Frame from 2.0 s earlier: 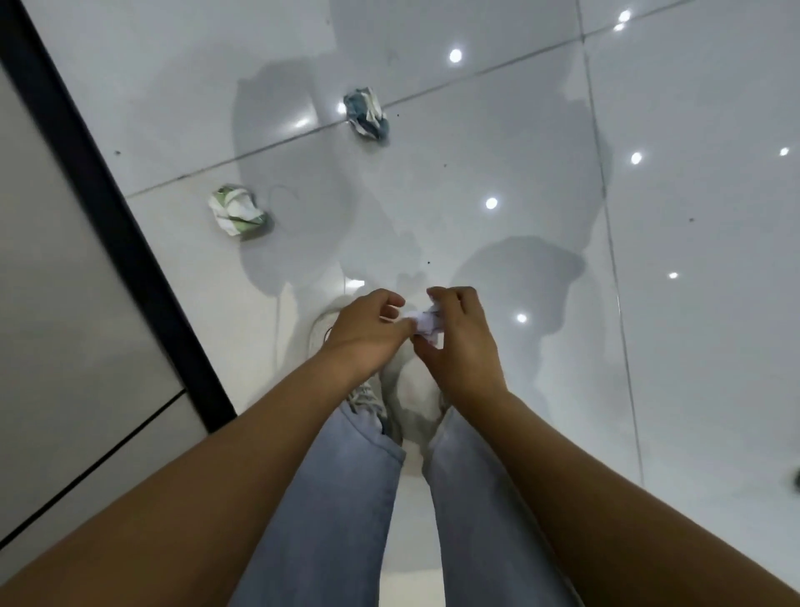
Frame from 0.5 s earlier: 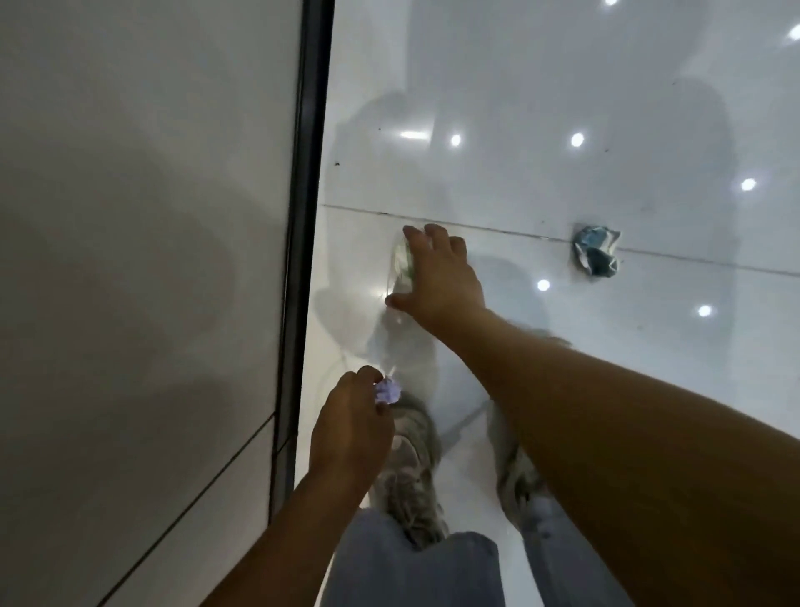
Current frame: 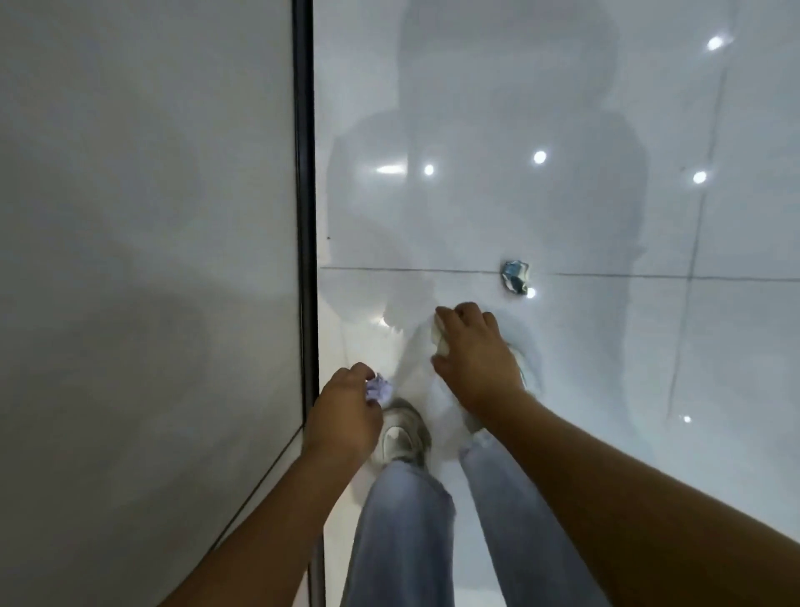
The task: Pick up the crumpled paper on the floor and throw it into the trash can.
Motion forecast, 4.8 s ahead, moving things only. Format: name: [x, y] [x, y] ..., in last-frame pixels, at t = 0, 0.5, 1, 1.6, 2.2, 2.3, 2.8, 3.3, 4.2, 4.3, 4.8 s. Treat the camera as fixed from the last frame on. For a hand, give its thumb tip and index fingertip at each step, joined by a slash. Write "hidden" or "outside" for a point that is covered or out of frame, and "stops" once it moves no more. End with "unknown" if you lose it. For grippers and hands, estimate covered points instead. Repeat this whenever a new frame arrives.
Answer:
small crumpled purple paper: [378, 389] [419, 333] [663, 384] outside outside outside outside outside outside outside outside
crumpled white and green paper cup: [440, 333] hidden hidden hidden hidden hidden hidden hidden outside outside outside

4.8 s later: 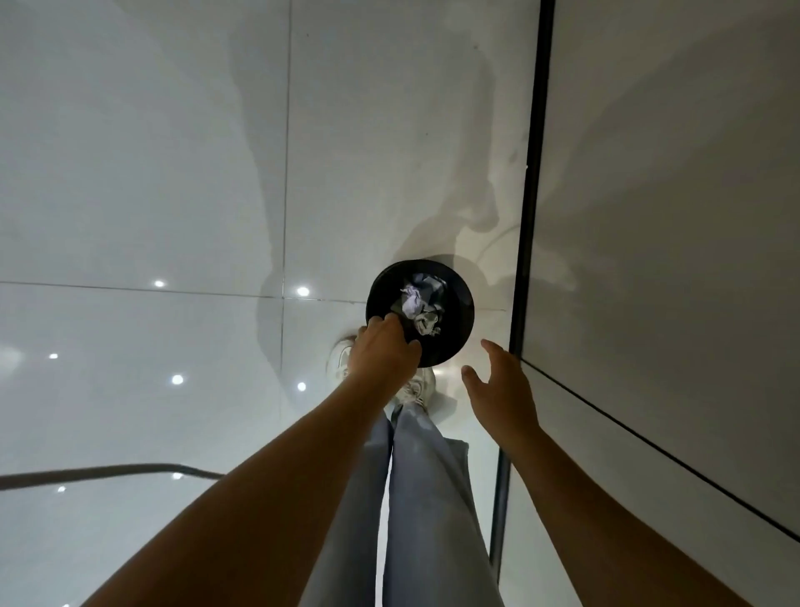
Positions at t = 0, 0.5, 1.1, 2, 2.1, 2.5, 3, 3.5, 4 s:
small crumpled purple paper: [414, 300] [426, 290] stops
crushed green paper cup: [170, 563] [170, 563] [170, 563] [170, 563] [170, 563] [170, 563] [171, 562] outside outside
left hand: [415, 341]/[399, 327] [305, 388]/[298, 377] outside outside outside outside outside outside outside
right hand: [466, 363]/[482, 334] [356, 368]/[363, 322] outside outside outside outside [148, 601]/[138, 585] outside outside

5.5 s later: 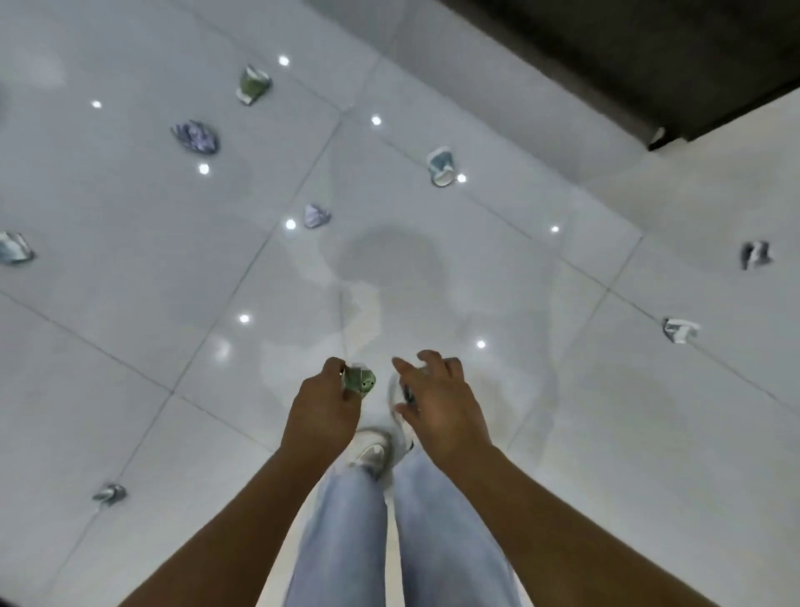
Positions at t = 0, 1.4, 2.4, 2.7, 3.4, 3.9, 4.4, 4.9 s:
crushed green paper cup: [359, 379] outside outside outside outside hidden hidden hidden
crumpled white and blue paper cup: [408, 392] outside outside outside outside hidden hidden hidden
left hand: [347, 385]/[348, 376] outside outside outside outside outside outside outside
right hand: [400, 396]/[395, 351] outside outside outside outside outside outside outside

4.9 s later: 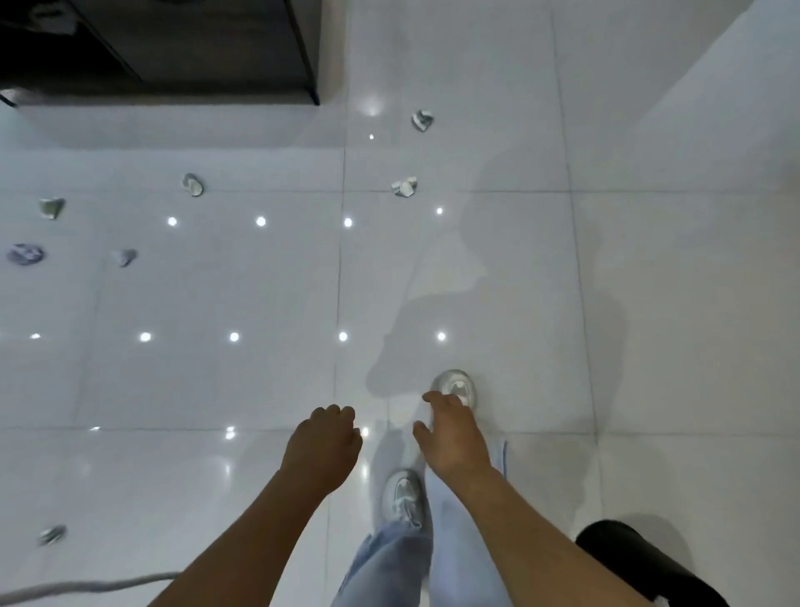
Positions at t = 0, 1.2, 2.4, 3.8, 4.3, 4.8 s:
flattened white and blue paper cup: [404, 188] [404, 188] [400, 192] [281, 158] [168, 170] [97, 173]
left hand: [355, 418]/[351, 413] [344, 128]/[341, 138] [388, 183]/[387, 187] [275, 158]/[268, 160] [165, 174]/[163, 176] [88, 171]/[87, 179]
right hand: [417, 414]/[423, 388] [402, 119]/[408, 116] [407, 190]/[404, 184] [298, 118]/[288, 114] [180, 123]/[173, 116] [126, 123]/[124, 117]

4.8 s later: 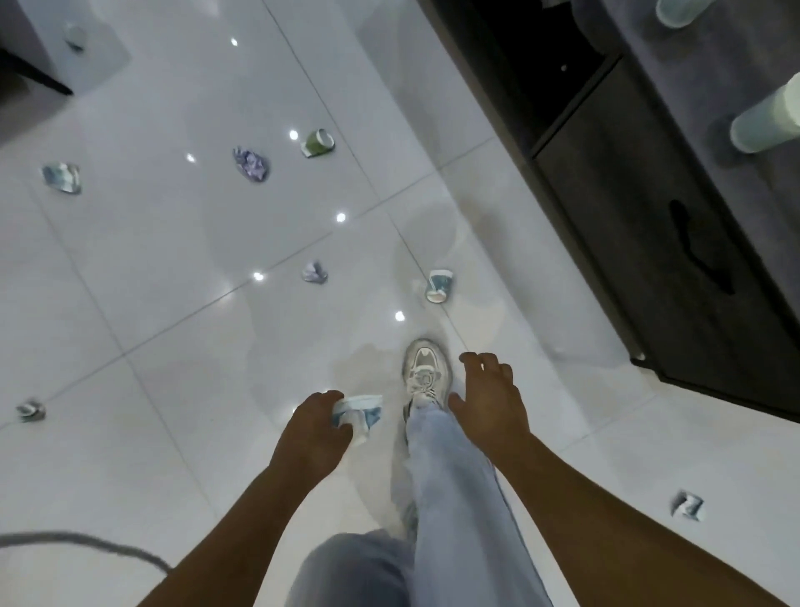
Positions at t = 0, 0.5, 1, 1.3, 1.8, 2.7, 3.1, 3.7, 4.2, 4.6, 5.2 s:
flattened white and blue paper cup: [358, 414] [354, 290] [376, 285] [391, 266] [457, 290] outside hidden outside outside outside outside
crushed blue paper cup: [439, 285] [439, 285] [429, 288] [430, 296] [473, 364] outside outside outside outside outside outside
left hand: [350, 419]/[343, 394] [347, 298]/[346, 285] [370, 291]/[369, 281] [377, 277]/[376, 277] [426, 274]/[425, 271] outside outside outside outside outside outside
right hand: [453, 387]/[461, 352] [421, 295]/[434, 272] [422, 300]/[434, 277] [420, 303]/[440, 275] [441, 372]/[511, 337] outside outside outside outside outside outside

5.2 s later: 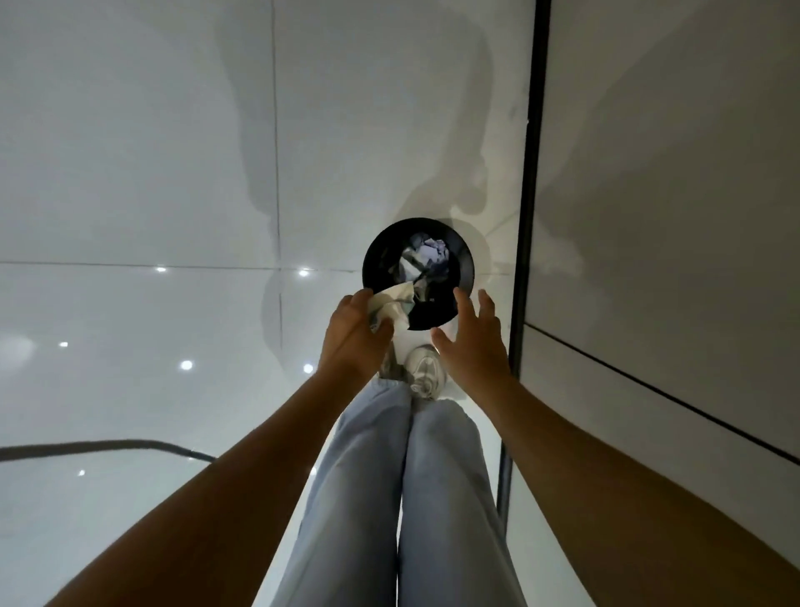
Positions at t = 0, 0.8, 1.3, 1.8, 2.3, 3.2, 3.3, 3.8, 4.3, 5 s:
left hand: [389, 312]/[378, 292] [274, 405]/[258, 381] outside outside outside outside outside outside outside outside
right hand: [433, 323]/[457, 283] [344, 397]/[335, 329] outside outside outside outside outside outside outside outside

